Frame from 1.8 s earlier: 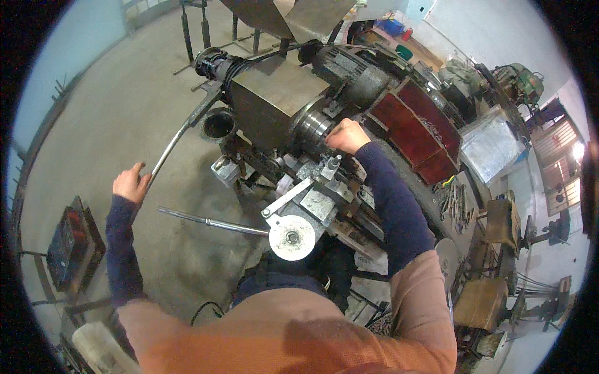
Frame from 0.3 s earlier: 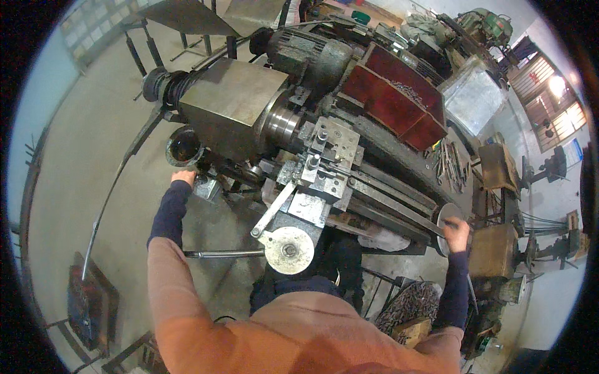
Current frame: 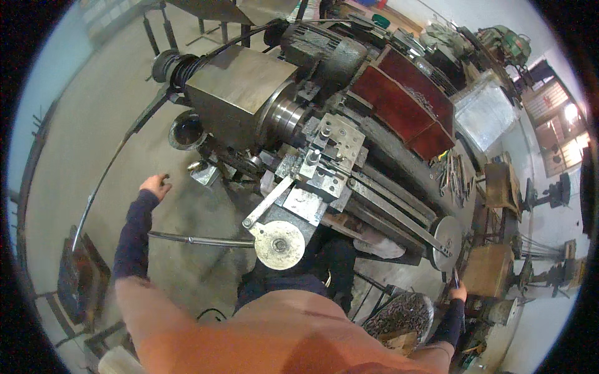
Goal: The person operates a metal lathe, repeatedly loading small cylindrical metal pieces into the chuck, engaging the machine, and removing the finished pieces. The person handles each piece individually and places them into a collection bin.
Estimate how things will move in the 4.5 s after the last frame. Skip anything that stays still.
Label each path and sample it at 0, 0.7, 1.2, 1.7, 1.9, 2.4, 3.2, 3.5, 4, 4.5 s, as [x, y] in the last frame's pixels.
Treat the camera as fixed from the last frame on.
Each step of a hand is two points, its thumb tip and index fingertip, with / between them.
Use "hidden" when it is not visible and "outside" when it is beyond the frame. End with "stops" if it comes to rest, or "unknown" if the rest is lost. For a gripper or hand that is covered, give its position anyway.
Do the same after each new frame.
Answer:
long steel chuck clamping lever: [117, 152] [117, 152] [117, 152] [117, 152] [117, 152] [117, 152] [122, 144] [126, 163] [141, 173] [155, 150]
steel carriage lever with grey disc: [456, 279] [438, 289] [438, 288] [457, 274] [460, 271] [464, 277] stops
small metal cylinder: [306, 124] [306, 124] [306, 124] [306, 124] [306, 124] [306, 124] [306, 124] [299, 120] [410, 87] hidden
left hand: [167, 186]/[164, 176] [143, 215]/[143, 210] [143, 207]/[144, 202] [144, 192]/[144, 189] [180, 169]/[175, 165] [203, 164]/[197, 166] [117, 149]/[114, 141] [115, 188]/[109, 196] [133, 205]/[123, 205] [147, 172]/[130, 160]
right hand: [450, 285]/[456, 280] [424, 308]/[432, 312] [427, 308]/[434, 307] [455, 277]/[459, 277] [456, 274]/[466, 272] [424, 296]/[430, 293] [319, 135]/[316, 124] [297, 129]/[300, 121] [393, 107]/[397, 91] [434, 278]/[440, 266]

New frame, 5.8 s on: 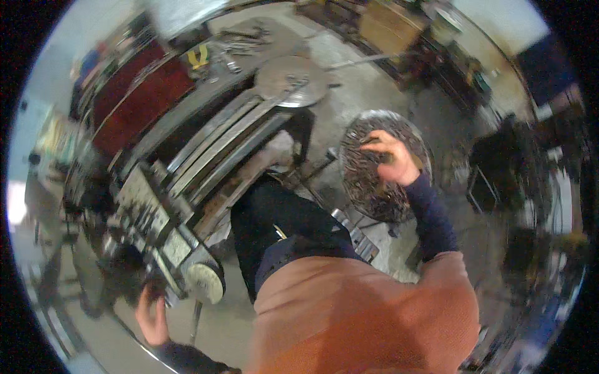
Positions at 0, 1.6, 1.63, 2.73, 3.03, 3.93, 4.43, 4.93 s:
long steel chuck clamping lever: [145, 349] [145, 349] [145, 349] [156, 354] [153, 353] [137, 358] stops
steel carriage lever with grey disc: [356, 63] [356, 63] [356, 63] [356, 63] [356, 63] [356, 63] [356, 63] [369, 63]
small metal cylinder: [365, 142] [200, 214] [199, 214] [136, 203] [138, 203] [139, 208] stops
left hand: [160, 298]/[150, 284] [178, 251]/[172, 238] [177, 250]/[172, 238] [184, 369]/[177, 370] [188, 361]/[188, 368] [151, 357]/[147, 359] [176, 291]/[172, 288] [173, 325]/[168, 326]
right hand: [376, 171]/[365, 148] [204, 252]/[190, 236] [203, 252]/[190, 236] [128, 217]/[126, 213] [131, 216]/[128, 217] [132, 224]/[129, 219] [198, 122]/[190, 117] [357, 82]/[351, 64]

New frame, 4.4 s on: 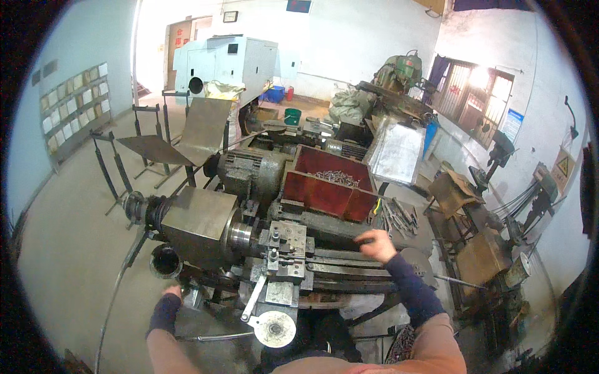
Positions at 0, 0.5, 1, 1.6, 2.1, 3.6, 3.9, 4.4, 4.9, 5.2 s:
chrome cross-slide lever with pale disc: [215, 338] [215, 338] [211, 338] [215, 341] [216, 340] [217, 308] [218, 309] [219, 308] [212, 307] [212, 307]
steel carriage lever with grey disc: [454, 280] [453, 280] [454, 279] [445, 292] [442, 305] [439, 299] [432, 300] [447, 280] [449, 289] [449, 289]
left hand: [180, 298]/[178, 293] [151, 307]/[145, 301] [151, 324]/[151, 325] [148, 338]/[151, 340] [151, 336]/[153, 337] [173, 282]/[174, 283] [171, 283]/[173, 284] [172, 281]/[175, 284] [173, 295]/[165, 293] [187, 298]/[179, 301]
right hand: [362, 248]/[358, 240] [439, 290]/[442, 276] [452, 290]/[461, 278] [446, 299]/[450, 293] [448, 329]/[454, 328] [442, 311]/[449, 312] [437, 318]/[443, 317] [451, 284]/[456, 282] [421, 321]/[428, 311] [413, 315]/[416, 307]

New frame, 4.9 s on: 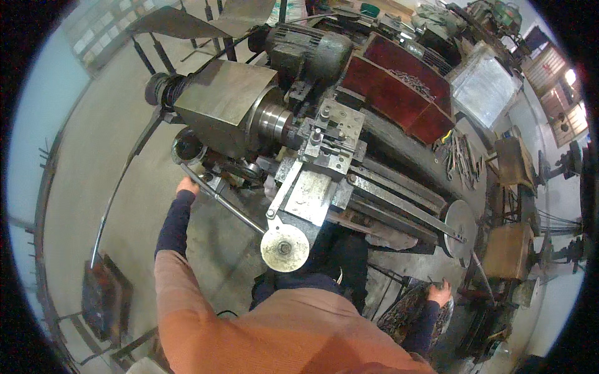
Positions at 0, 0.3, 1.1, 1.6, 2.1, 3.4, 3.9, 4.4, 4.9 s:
long steel chuck clamping lever: [124, 172] [124, 172] [120, 179] [144, 203] [127, 219] [125, 205] [103, 181] [117, 190] [117, 190]
small metal cylinder: hidden hidden [293, 122] [293, 120] [306, 165] [307, 129] [304, 130] [295, 127] [295, 127]
left hand: [197, 181]/[190, 178] [214, 183]/[205, 187] [115, 176]/[111, 174] [151, 215]/[141, 219] [287, 174]/[303, 187] [131, 217]/[125, 214] [116, 179]/[114, 174] [194, 177]/[193, 175] [190, 170]/[189, 170]
right hand: [436, 286]/[446, 279] [433, 276]/[439, 270] [296, 133]/[297, 125] [294, 134]/[299, 122] [313, 209]/[294, 187] [303, 138]/[300, 130] [302, 138]/[296, 129] [447, 219]/[447, 204] [476, 275]/[482, 274]

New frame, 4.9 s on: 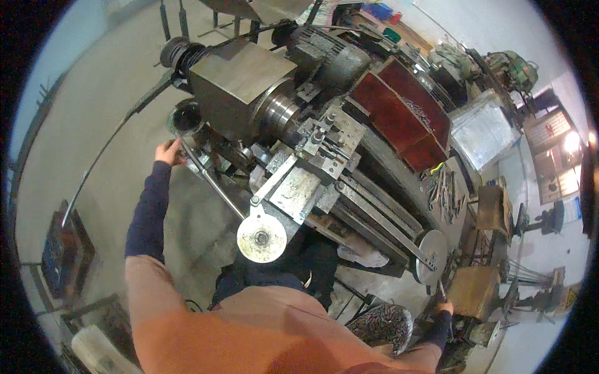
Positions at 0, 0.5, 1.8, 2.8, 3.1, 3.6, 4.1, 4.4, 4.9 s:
long steel chuck clamping lever: [112, 137] [112, 137] [112, 137] [112, 137] [112, 137] [112, 137] [112, 137] [112, 137] [132, 149]
steel carriage lever with grey disc: [443, 295] [425, 302] [441, 289] [437, 292] [441, 292] [442, 301] stops
small metal cylinder: [295, 124] [295, 124] [295, 124] [295, 124] [295, 124] [295, 124] [291, 121] [288, 120] [284, 117]
left hand: [179, 142]/[178, 142] [188, 144]/[185, 143] [187, 143]/[185, 140] [187, 141]/[184, 139] [184, 140]/[181, 138] [196, 157]/[190, 153] [185, 167]/[181, 163] [140, 131]/[137, 124] [126, 170]/[115, 178]
right hand: [438, 303]/[444, 303] [415, 316]/[419, 320] [440, 292]/[443, 295] [436, 300]/[439, 302] [435, 297]/[447, 296] [398, 306]/[403, 302] [427, 247]/[432, 235] [327, 151]/[329, 128] [292, 132]/[296, 123]

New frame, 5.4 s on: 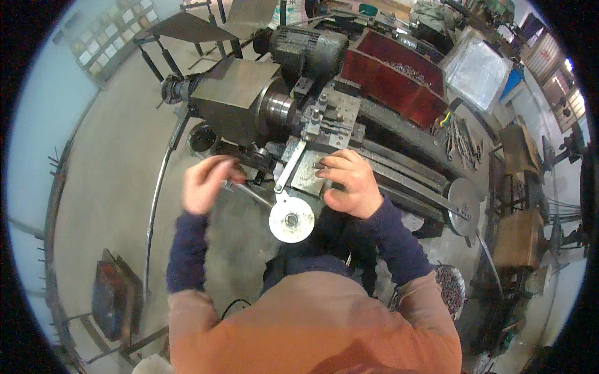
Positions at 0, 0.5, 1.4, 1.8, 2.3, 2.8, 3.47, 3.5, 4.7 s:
small metal cylinder: [319, 166] [332, 186] [392, 99] hidden hidden hidden hidden hidden hidden
small metal cylinder: hidden hidden hidden hidden hidden [416, 314] [440, 271] [438, 263] [371, 187]
small tan box scoop: hidden [444, 315] [444, 315] [444, 315] [431, 321] [439, 318] stops
left hand: [227, 165]/[232, 161] [339, 183]/[345, 197] [296, 170]/[304, 178] [245, 163]/[247, 161] [243, 161]/[237, 156] [241, 159]/[236, 153] [259, 161]/[260, 155] [269, 162]/[271, 155] [360, 192]/[361, 198]
right hand: [334, 191]/[324, 174] [358, 213]/[351, 192] [402, 132]/[405, 107] [413, 209]/[419, 189] [447, 322]/[449, 322] [411, 317]/[414, 311] [429, 292]/[438, 277] [427, 282]/[436, 266] [377, 220]/[369, 195]

